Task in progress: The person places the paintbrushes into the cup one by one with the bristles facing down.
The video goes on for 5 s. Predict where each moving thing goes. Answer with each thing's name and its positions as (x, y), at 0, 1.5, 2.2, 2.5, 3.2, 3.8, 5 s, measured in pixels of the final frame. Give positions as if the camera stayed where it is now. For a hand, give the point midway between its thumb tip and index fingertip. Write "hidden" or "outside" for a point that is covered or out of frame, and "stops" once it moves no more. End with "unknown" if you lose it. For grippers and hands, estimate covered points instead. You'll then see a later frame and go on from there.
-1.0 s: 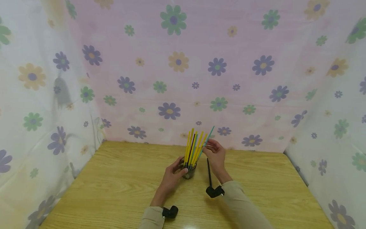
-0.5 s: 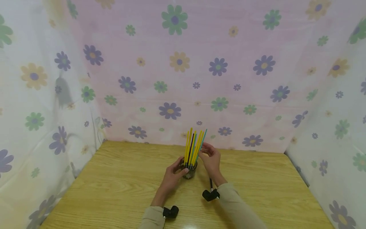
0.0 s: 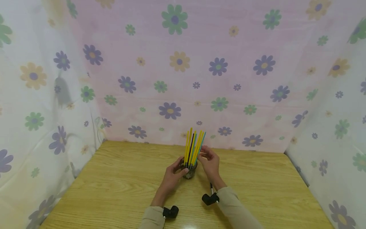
black paintbrush: (211, 183) (211, 183) (211, 179) (212, 178) (213, 180) (216, 181) (207, 149)
right hand: (196, 150) (216, 162) (208, 172) (207, 173) (209, 173) (211, 172) (206, 145)

